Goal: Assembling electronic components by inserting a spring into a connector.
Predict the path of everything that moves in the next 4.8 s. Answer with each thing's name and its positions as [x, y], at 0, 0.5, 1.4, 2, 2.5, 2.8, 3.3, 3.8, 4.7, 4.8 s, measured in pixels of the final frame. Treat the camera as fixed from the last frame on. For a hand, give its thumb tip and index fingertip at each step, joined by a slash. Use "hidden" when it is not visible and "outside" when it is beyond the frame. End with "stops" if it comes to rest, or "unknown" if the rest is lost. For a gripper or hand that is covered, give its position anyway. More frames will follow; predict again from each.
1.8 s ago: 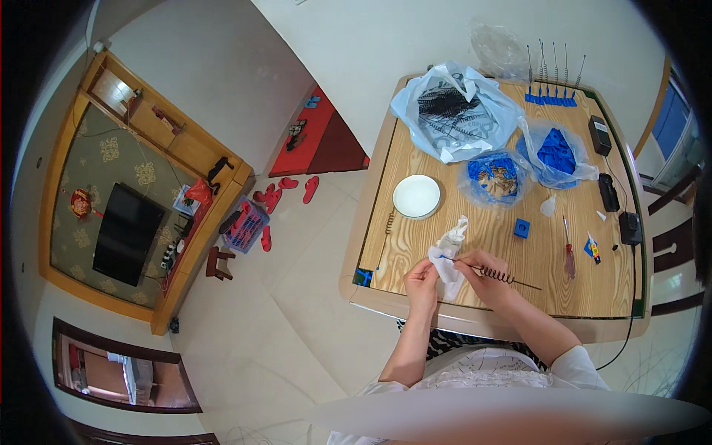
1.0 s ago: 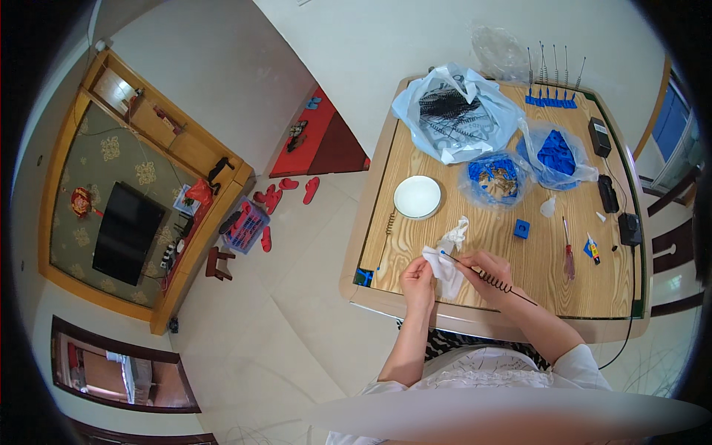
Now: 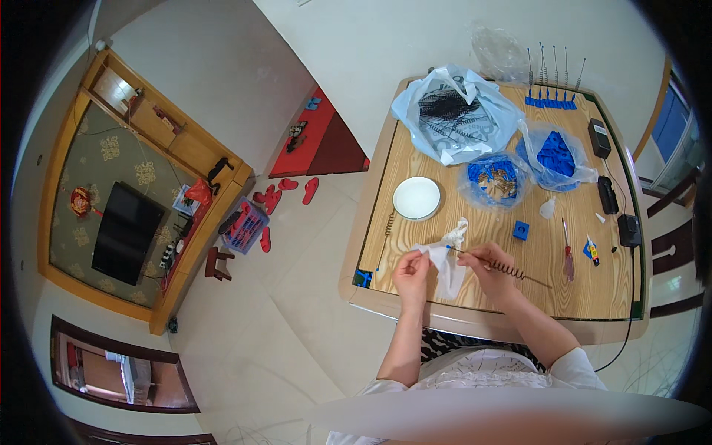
black coiled spring antenna with blue tip: [503, 268] [516, 263] [440, 264] [456, 268] [474, 271] [469, 273] [463, 276] [468, 279] [498, 274] [496, 268]
white tissue sheet: [444, 266] [429, 250] [425, 257] [447, 279] stops
left hand: [426, 255]/[422, 250] [448, 253]/[452, 243] [408, 221]/[409, 217] [427, 210]/[429, 210] [441, 211]/[440, 211] [441, 213]/[442, 214] [444, 214]/[440, 220] [450, 213]/[440, 223] [436, 209]/[438, 199] [440, 214]/[442, 203]
right hand: [463, 259]/[467, 258] [468, 249]/[473, 249] [444, 273]/[441, 268] [471, 247]/[463, 244] [481, 236]/[472, 234] [481, 237]/[469, 234] [464, 253]/[455, 254] [461, 256]/[455, 257] [477, 243]/[468, 252] [477, 240]/[468, 251]

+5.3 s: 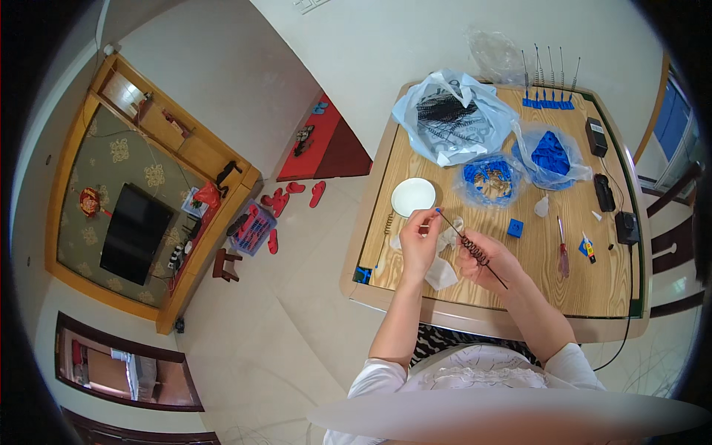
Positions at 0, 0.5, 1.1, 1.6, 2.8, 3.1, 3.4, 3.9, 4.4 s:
black coiled spring antenna with blue tip: [473, 249] [487, 234] [512, 224] stops
white tissue sheet: [439, 273] [439, 273] [423, 246] [419, 249] [415, 258] stops
blue plastic connector base: [515, 228] [515, 228] [515, 228] [515, 228] [515, 228] [515, 228] [515, 228] [486, 253] [483, 263]
left hand: [438, 218]/[439, 209] [436, 239]/[434, 230] [434, 279]/[434, 271] [420, 281]/[422, 276] [470, 270]/[471, 243] [446, 251]/[443, 233] [464, 264]/[465, 254] [478, 263]/[480, 252] [476, 268]/[476, 254]
right hand: [468, 228]/[459, 241] [480, 246]/[486, 247] [468, 261]/[468, 247] [431, 276]/[424, 271] [465, 251]/[443, 252] [498, 257]/[494, 245] [519, 236]/[519, 227] [496, 267]/[492, 259] [486, 259]/[485, 252]

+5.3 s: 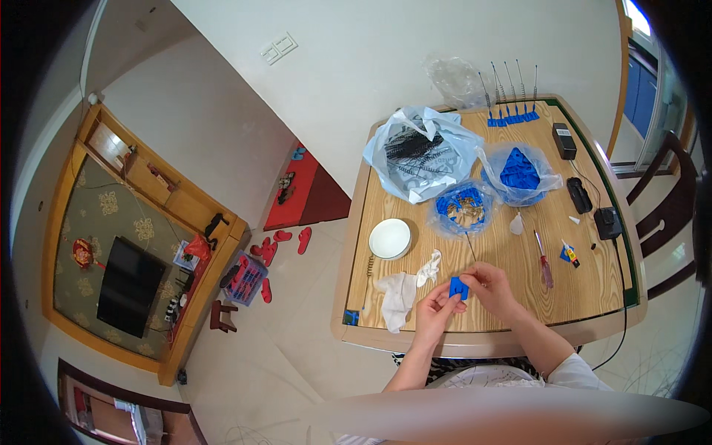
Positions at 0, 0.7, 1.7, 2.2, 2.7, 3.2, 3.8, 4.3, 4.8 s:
blue plastic connector base: [458, 288] [456, 285] [458, 279] [439, 281] [448, 285] [460, 289] [478, 282] stops
left hand: [457, 296]/[454, 280] [455, 294]/[450, 279] [447, 288]/[447, 278] [442, 292]/[442, 281] [452, 299]/[452, 285] [463, 299]/[454, 280] [477, 293]/[471, 270] [473, 287]/[468, 270] [467, 283]/[463, 270]
right hand: [461, 282]/[461, 277] [461, 282]/[459, 276] [462, 286]/[466, 283] [481, 274]/[483, 263] [454, 296]/[453, 277] [480, 274]/[485, 260] [479, 231]/[481, 228] [457, 210]/[457, 206] [459, 238]/[460, 233]

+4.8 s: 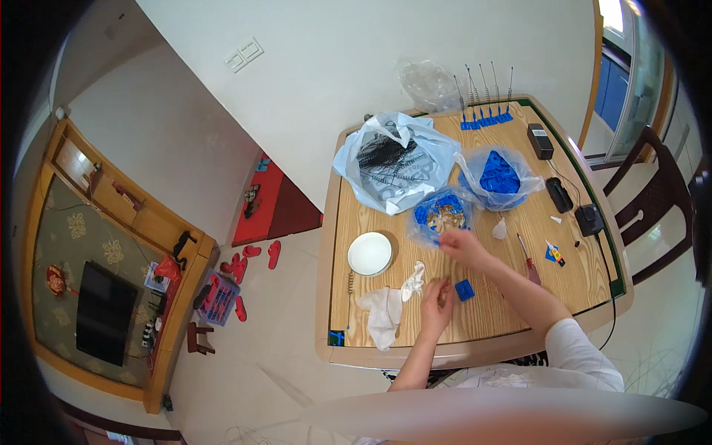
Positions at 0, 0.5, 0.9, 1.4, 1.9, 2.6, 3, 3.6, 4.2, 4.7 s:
right hand: [441, 246]/[441, 241] [471, 285]/[470, 280] [465, 291]/[462, 285] [463, 295]/[460, 288] [441, 221]/[441, 220] [449, 221]/[447, 221] [448, 223]/[447, 222] [450, 225]/[450, 223] [448, 278]/[449, 275] [470, 283]/[472, 276]

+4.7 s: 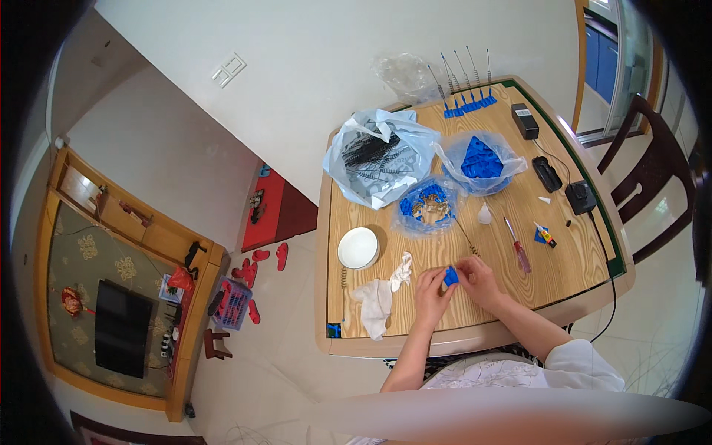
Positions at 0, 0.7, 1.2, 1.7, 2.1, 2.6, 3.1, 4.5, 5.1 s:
blue plastic connector base: [451, 276] [423, 276] [437, 284] [430, 285] [431, 286] [436, 282] [436, 285] [433, 282] [429, 276]
left hand: [453, 286]/[446, 271] [428, 288]/[419, 278] [439, 292]/[430, 274] [434, 297]/[427, 277] [436, 296]/[429, 276] [440, 295]/[432, 275] [429, 284]/[432, 276] [426, 284]/[424, 273] [434, 286]/[429, 276]
right hand: [459, 271]/[460, 263] [453, 280]/[451, 273] [449, 281]/[443, 274] [448, 285]/[442, 272] [447, 288]/[440, 274] [443, 296]/[444, 269] [443, 297]/[441, 274] [442, 295]/[444, 270] [454, 280]/[450, 264]

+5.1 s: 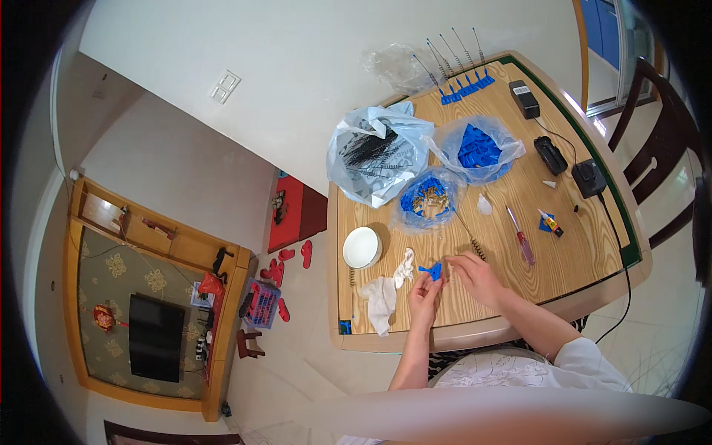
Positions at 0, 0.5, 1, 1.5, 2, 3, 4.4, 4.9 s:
blue plastic connector base: [434, 270] [438, 272] [443, 274] [447, 273] [454, 278] [460, 288] [456, 285] [438, 278]
left hand: [438, 281]/[433, 271] [444, 283]/[432, 270] [450, 285]/[437, 270] [452, 285]/[439, 270] [460, 288]/[440, 271] [451, 281]/[449, 278] [459, 296]/[452, 276] [447, 288]/[428, 270]
right hand: [454, 275]/[450, 258] [454, 276]/[453, 272] [454, 280]/[454, 274] [454, 279]/[452, 267] [460, 285]/[454, 268] [466, 296]/[463, 279] [463, 292]/[460, 273] [490, 274]/[493, 250]

